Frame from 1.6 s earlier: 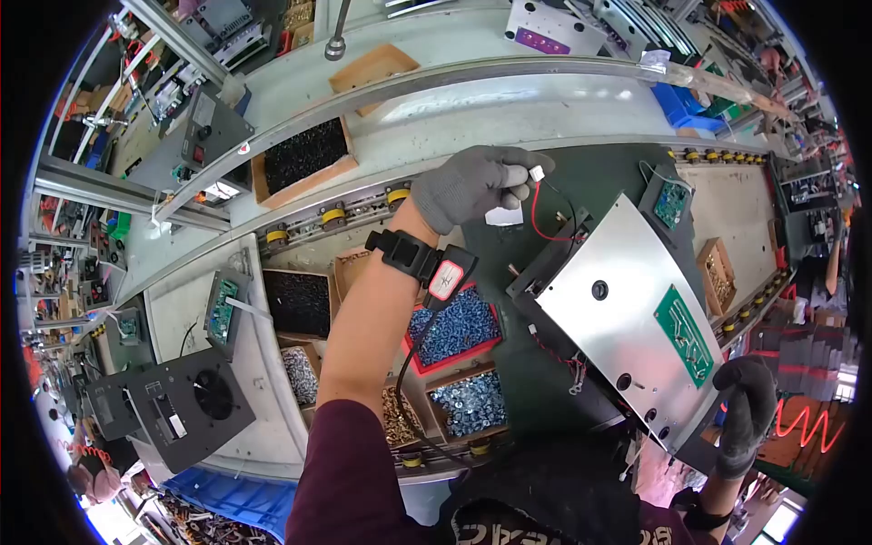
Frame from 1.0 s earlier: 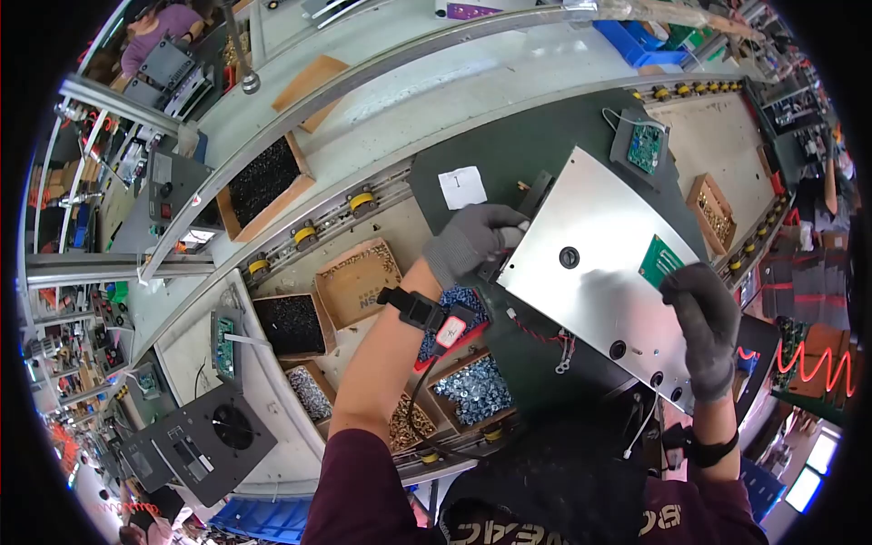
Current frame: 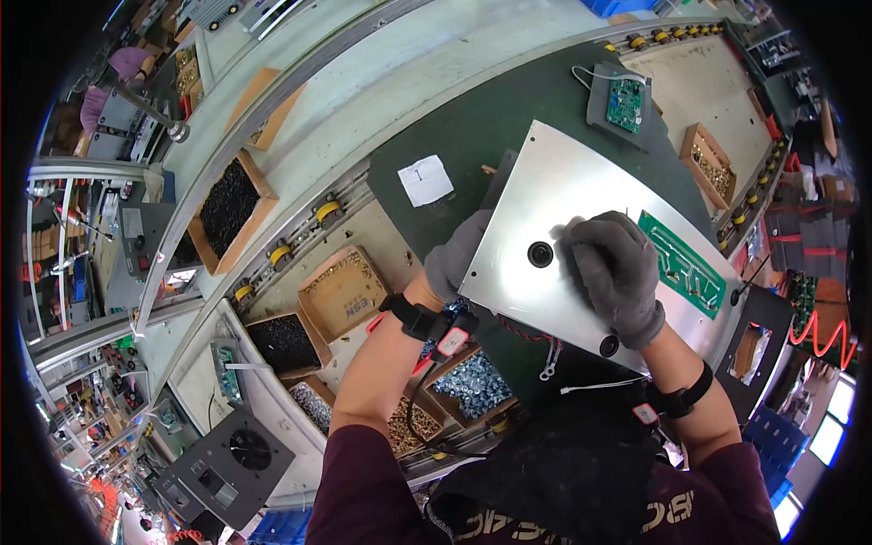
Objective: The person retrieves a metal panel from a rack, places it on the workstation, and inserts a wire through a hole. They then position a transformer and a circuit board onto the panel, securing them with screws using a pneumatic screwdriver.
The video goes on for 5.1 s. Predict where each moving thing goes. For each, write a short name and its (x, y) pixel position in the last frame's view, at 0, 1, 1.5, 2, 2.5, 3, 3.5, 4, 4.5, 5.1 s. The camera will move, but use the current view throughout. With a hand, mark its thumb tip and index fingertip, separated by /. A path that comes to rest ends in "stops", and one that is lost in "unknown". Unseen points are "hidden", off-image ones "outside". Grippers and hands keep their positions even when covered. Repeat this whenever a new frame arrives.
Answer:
chassis with silver metal panel: (599, 252) (599, 252) (659, 311) (666, 243) (757, 173) (771, 169) stops
dark green conveyor pallet: (470, 157) (470, 157) (470, 157) (597, 325) (693, 174) (726, 157) stops
white conveyor pallet: (225, 409) (225, 409) (225, 409) (225, 409) (225, 409) (271, 444) (267, 423) (258, 425) (265, 436) (313, 445)
dark gray open chassis with fan: (229, 470) (229, 470) (229, 470) (229, 470) (229, 470) (229, 470) (229, 470) (229, 470) (239, 475) (277, 489)
left hand: (524, 270)/(541, 233) (523, 274)/(526, 220) (501, 388)/(485, 389) (557, 361)/(546, 364) (575, 349)/(566, 343) (369, 460)/(358, 459) (331, 464)/(304, 464) (353, 452)/(325, 456) (366, 443)/(351, 448) (439, 426)/(418, 431)
right hand: (582, 244)/(583, 234) (545, 265)/(543, 236) (787, 425)/(797, 398) (794, 325)/(781, 333) (806, 197)/(808, 182) (570, 222)/(557, 202) (548, 274)/(546, 270) (561, 299)/(558, 289) (598, 221)/(591, 213) (580, 248)/(572, 232)

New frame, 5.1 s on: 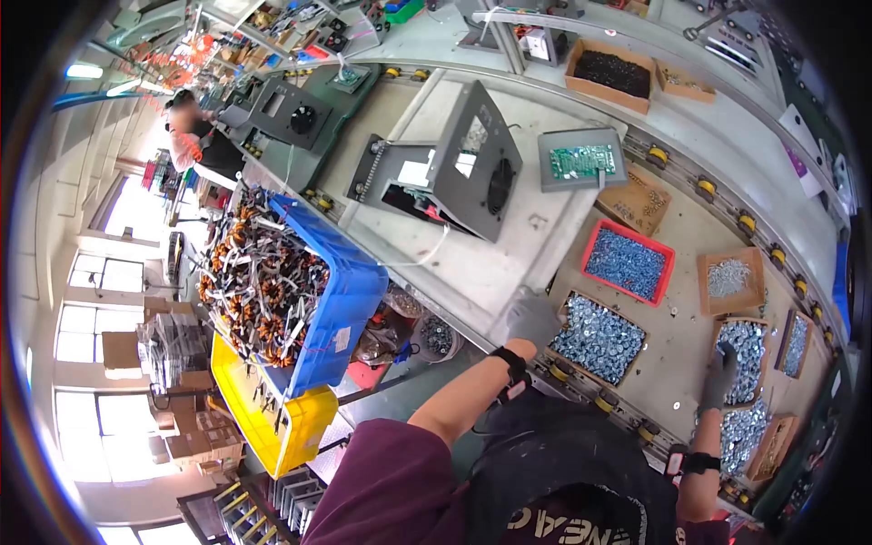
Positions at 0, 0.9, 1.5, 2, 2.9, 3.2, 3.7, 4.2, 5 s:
white conveyor pallet: (484, 204) (539, 194) (500, 176) (514, 190) (667, 265) stops
dark gray open chassis with fan: (450, 170) (521, 204) (466, 171) (533, 219) (704, 348) stops
green circuit board on gray panel: (582, 159) (671, 205) (614, 135) (595, 146) (749, 267) stops
red wire with white connector: hidden hidden hidden hidden hidden (472, 146) (510, 136) (524, 236) (577, 212)
left hand: (562, 314)/(540, 300) (541, 349)/(563, 312) (492, 313)/(519, 276) (550, 356)/(581, 322) (487, 262)/(500, 265) (476, 152)/(473, 153) (500, 141)/(507, 135) (561, 246)/(563, 251) (595, 274)/(597, 279)
right hand: (720, 355)/(725, 344) (679, 246)/(676, 251) (626, 130)/(626, 133) (623, 148)/(627, 149) (615, 408)/(618, 401) (614, 374)/(617, 369) (599, 279)/(610, 266) (579, 202)/(582, 194) (599, 309)/(610, 293)

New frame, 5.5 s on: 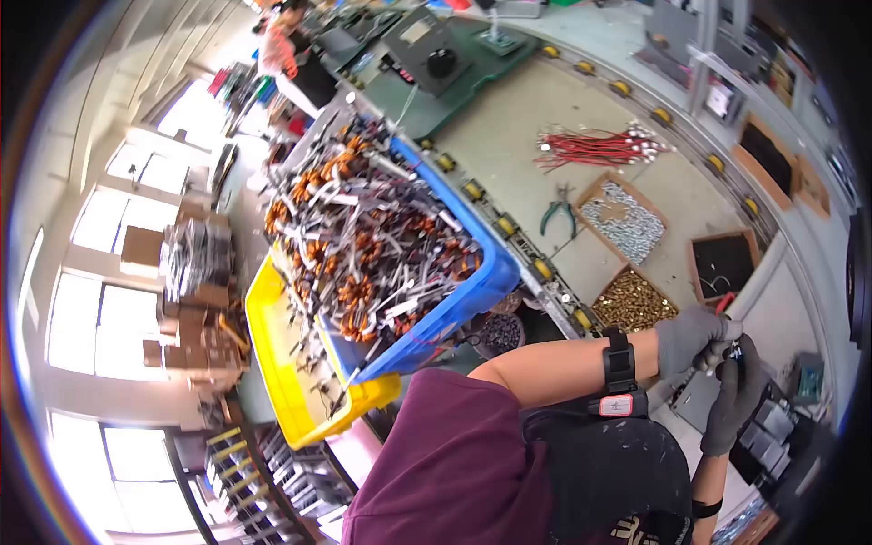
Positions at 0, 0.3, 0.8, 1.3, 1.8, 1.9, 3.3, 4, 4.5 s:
red wire with white connector: (722, 307) (632, 221) (442, 326) (546, 328) (555, 332) (553, 330) (659, 303) (725, 318) hidden
copper coil transformer with leads: hidden hidden hidden hidden hidden hidden (424, 237) (726, 263) (718, 315)
left hand: (736, 327)/(726, 340) (668, 291)/(674, 287) (520, 281)/(531, 281) (658, 317)/(645, 306) (666, 318)/(657, 307) (661, 315)/(651, 305) (403, 244)/(436, 206) (704, 246)/(735, 243) (730, 311)/(743, 312)
right hand: (735, 363)/(745, 336) (681, 299)/(674, 281) (664, 298)/(658, 293) (678, 312)/(667, 304) (681, 310)/(668, 304) (676, 309)/(660, 303) (746, 305)/(738, 287) (763, 382)/(763, 365) (696, 413)/(704, 403)

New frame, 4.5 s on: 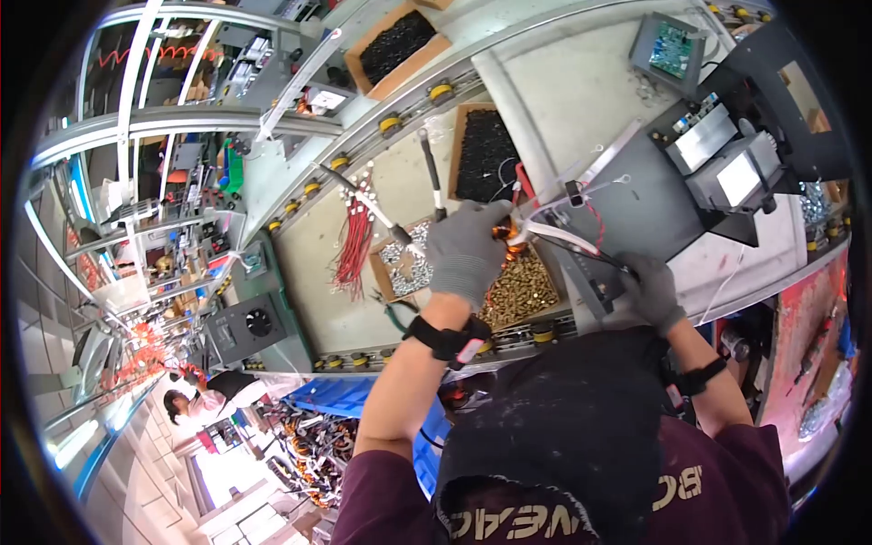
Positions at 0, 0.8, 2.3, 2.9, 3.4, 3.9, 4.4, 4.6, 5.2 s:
dark gray open chassis with fan: (702, 170) (702, 170) (702, 170) (702, 170) (702, 170) (702, 170) (702, 170) (702, 170) (725, 169)
copper coil transformer with leads: (507, 234) (512, 271) (506, 289) (509, 288) (508, 287) (512, 278) (605, 237) (664, 248) (679, 270)
left hand: (495, 234)/(506, 208) (516, 272)/(537, 245) (515, 294)/(541, 273) (517, 288)/(545, 270) (516, 288)/(542, 269) (512, 287)/(540, 265) (622, 229)/(636, 226) (673, 235)/(681, 230) (693, 255)/(696, 245)
right hand: (628, 276)/(622, 260) (648, 315)/(641, 304) (637, 307)/(643, 303) (640, 312)/(637, 310) (647, 297)/(645, 294) (655, 308)/(649, 307) (669, 312)/(648, 297) (681, 339)/(676, 319) (768, 238)/(773, 213)

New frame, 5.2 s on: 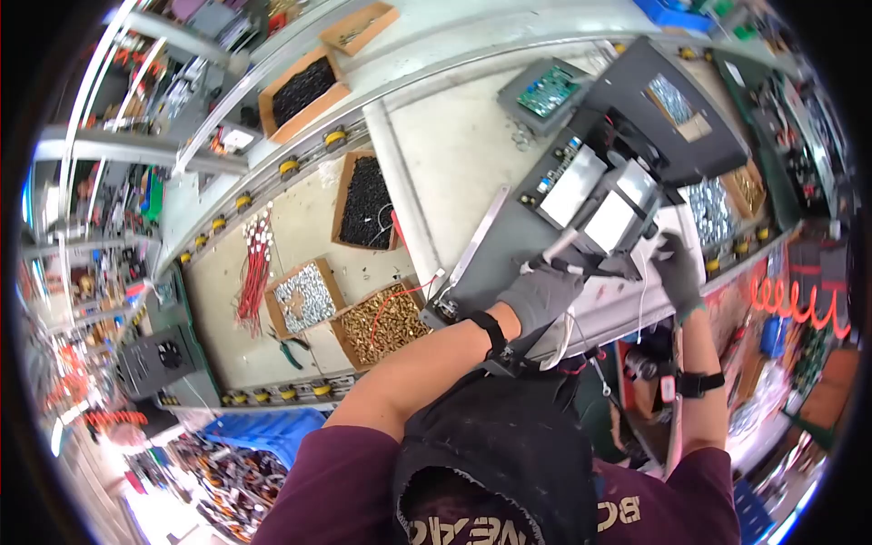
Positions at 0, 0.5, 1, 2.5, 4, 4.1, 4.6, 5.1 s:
dark gray open chassis with fan: (599, 204) (591, 205) (521, 210) (545, 195) stops
copper coil transformer with leads: (559, 302) (559, 300) (508, 334) (524, 247) stops
red and black power screwdriver: (728, 355) (728, 355) (728, 355) (728, 355) (722, 363) (721, 362) (575, 350) (598, 362)
small silver screw: hidden hidden hidden hidden hidden hidden (315, 303) (511, 285)
left hand: (560, 289)/(564, 279) (562, 297)/(568, 288) (501, 318)/(515, 303) (381, 335)/(370, 326) (300, 305)/(301, 301) (296, 308)/(296, 302) (297, 305)/(317, 295) (495, 262)/(523, 278)
right hand: (651, 265)/(657, 240) (667, 193)/(661, 182) (595, 123)/(596, 113) (747, 351)/(750, 343) (718, 354)/(719, 346) (717, 353)/(718, 341) (592, 404)/(588, 329) (592, 422)/(603, 357)

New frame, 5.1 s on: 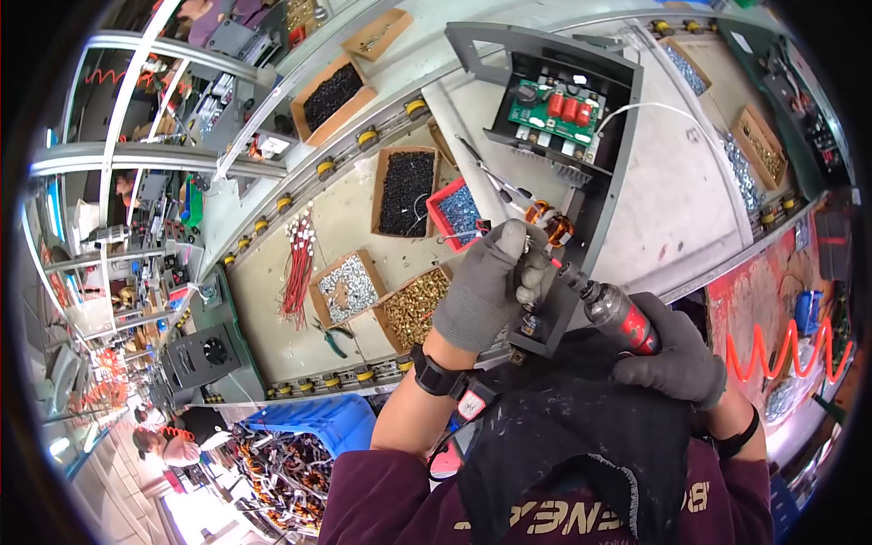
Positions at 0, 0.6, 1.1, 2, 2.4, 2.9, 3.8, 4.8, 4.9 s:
red and black power screwdriver: (616, 316) (635, 324) (639, 321) (660, 291) (651, 287) (648, 282) (651, 284) (646, 269) (653, 274)
small silver screw: (527, 244) (553, 251) (557, 252) (604, 244) hidden hidden hidden hidden hidden
left hand: (510, 223)/(539, 238) (539, 235)/(556, 243) (546, 234)/(559, 243) (441, 192)/(444, 179) (516, 230)/(544, 194) (529, 228)/(548, 211) (538, 225)/(545, 216) (533, 231)/(545, 219) (514, 224)/(525, 209)
right hand: (614, 377)/(623, 315) (630, 383)/(638, 323) (632, 378)/(636, 327) (657, 333)/(664, 301) (650, 329)/(654, 299) (653, 320)/(655, 296) (650, 322)/(662, 277) (648, 295)/(665, 252) (656, 299)/(676, 260)

